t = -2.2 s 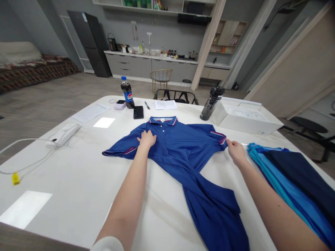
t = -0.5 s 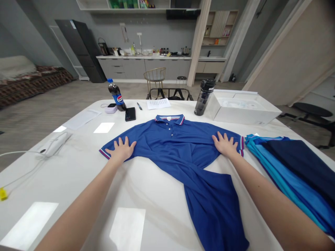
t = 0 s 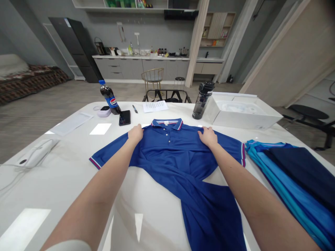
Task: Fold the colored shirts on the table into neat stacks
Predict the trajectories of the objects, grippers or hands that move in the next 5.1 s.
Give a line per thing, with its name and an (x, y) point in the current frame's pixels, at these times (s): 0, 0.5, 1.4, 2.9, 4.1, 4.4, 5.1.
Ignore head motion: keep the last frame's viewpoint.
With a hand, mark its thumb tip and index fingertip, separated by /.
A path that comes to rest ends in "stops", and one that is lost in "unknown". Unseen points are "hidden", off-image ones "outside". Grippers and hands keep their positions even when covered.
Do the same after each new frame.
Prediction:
blue polo shirt with striped trim: (179, 162) (179, 161) (183, 155) (169, 168) (172, 173) stops
left hand: (143, 129)/(141, 128) (150, 121)/(147, 119) (194, 185)/(203, 178) (146, 240)/(144, 230) (161, 190)/(161, 172) (163, 208)/(163, 183) (131, 134)/(129, 130)
right hand: (200, 131)/(203, 128) (200, 123)/(202, 122) (220, 201)/(226, 201) (219, 245)/(217, 232) (204, 200)/(199, 181) (204, 220)/(198, 195) (209, 135)/(211, 132)

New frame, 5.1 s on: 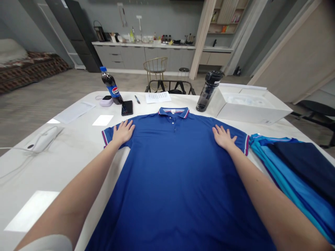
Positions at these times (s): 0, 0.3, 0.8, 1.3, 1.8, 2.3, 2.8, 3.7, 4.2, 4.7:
blue polo shirt with striped trim: (173, 166) (173, 166) (173, 166) (173, 166) (173, 160) (175, 161) (175, 161) (183, 166) (183, 165) (182, 163)
left hand: (134, 124)/(132, 120) (142, 123)/(141, 117) (164, 117)/(160, 113) (164, 117)/(160, 113) (165, 117)/(166, 111) (173, 121)/(174, 115) (178, 122)/(175, 115) (200, 116)/(197, 113) (199, 117)/(197, 115) (198, 117)/(198, 116)
right hand: (213, 128)/(215, 125) (206, 128)/(209, 123) (185, 119)/(189, 114) (189, 116)/(192, 114) (187, 118)/(188, 113) (181, 121)/(181, 116) (199, 130)/(200, 124) (217, 138)/(222, 132) (244, 130)/(243, 128) (246, 128)/(245, 131)

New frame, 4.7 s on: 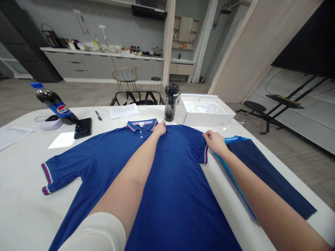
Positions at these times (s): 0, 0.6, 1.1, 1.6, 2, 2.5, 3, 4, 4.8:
blue polo shirt with striped trim: (156, 178) (140, 188) (138, 183) (140, 182) (138, 181) (139, 178) (140, 182) (141, 201) (138, 208)
left hand: (166, 127)/(166, 126) (130, 131)/(141, 139) (134, 137)/(137, 136) (135, 138)/(133, 138) (132, 134)/(134, 135) (129, 138)/(132, 136) (131, 138)/(134, 135) (149, 156)/(150, 146) (163, 180)/(165, 178)
right hand: (204, 134)/(204, 137) (150, 124)/(146, 123) (165, 128)/(164, 129) (167, 130)/(163, 128) (170, 124)/(166, 127) (162, 120)/(161, 118) (154, 134)/(157, 128) (163, 190)/(161, 173) outside

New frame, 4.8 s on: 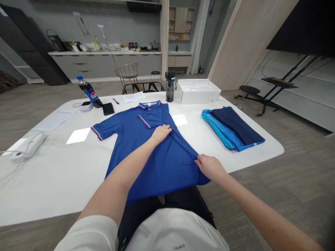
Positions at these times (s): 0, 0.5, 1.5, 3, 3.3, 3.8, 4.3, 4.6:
blue polo shirt with striped trim: (154, 148) (153, 146) (149, 144) (149, 147) (151, 145) (151, 145) (147, 147) (146, 145)
left hand: (168, 131)/(170, 132) (171, 133)/(172, 134) (168, 169)/(171, 166) (172, 199)/(168, 197) (151, 155)/(151, 145) (147, 153)/(147, 143) (96, 123)/(89, 125) (99, 127)/(94, 129)
right hand: (197, 160)/(199, 162) (197, 156)/(199, 160) (186, 188)/(187, 186) (192, 192)/(192, 193) (182, 162)/(178, 154) (149, 120)/(150, 115) (147, 117)/(148, 117) (125, 113)/(125, 111)

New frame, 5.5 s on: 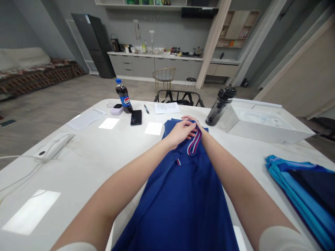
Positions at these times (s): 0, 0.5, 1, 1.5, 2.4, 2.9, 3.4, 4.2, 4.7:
blue polo shirt with striped trim: (181, 178) (180, 180) (186, 179) (186, 180) (184, 188) (184, 190) (186, 200) (189, 205) (191, 206)
left hand: (192, 124)/(192, 126) (173, 133)/(174, 133) (179, 124)/(176, 121) (184, 145)/(179, 135) (185, 161)/(182, 150) (177, 171)/(176, 166) (154, 247)/(144, 244) outside outside

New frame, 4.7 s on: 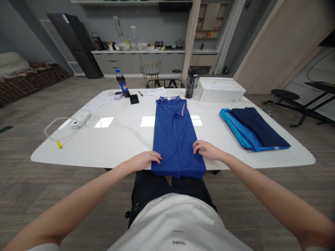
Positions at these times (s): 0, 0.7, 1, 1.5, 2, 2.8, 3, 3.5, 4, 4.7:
blue polo shirt with striped trim: (175, 132) (175, 127) (174, 121) (174, 119) (174, 120) (173, 115) (174, 110) (173, 113) stops
left hand: (151, 160)/(161, 165) (161, 128)/(162, 129) (161, 120)/(158, 117) (164, 114)/(165, 114) (163, 111)/(160, 111) (163, 94)/(163, 95) (163, 89)/(163, 89) (166, 94)/(165, 91) (170, 102)/(169, 100) (171, 112)/(172, 110)
right hand: (199, 152)/(193, 155) (194, 128)/(194, 130) (190, 122)/(191, 120) (187, 117)/(186, 117) (188, 114)/(190, 116) (186, 98)/(186, 99) (187, 92)/(187, 93) (181, 95)/(182, 92) (174, 101)/(176, 99) (174, 111)/(175, 109)

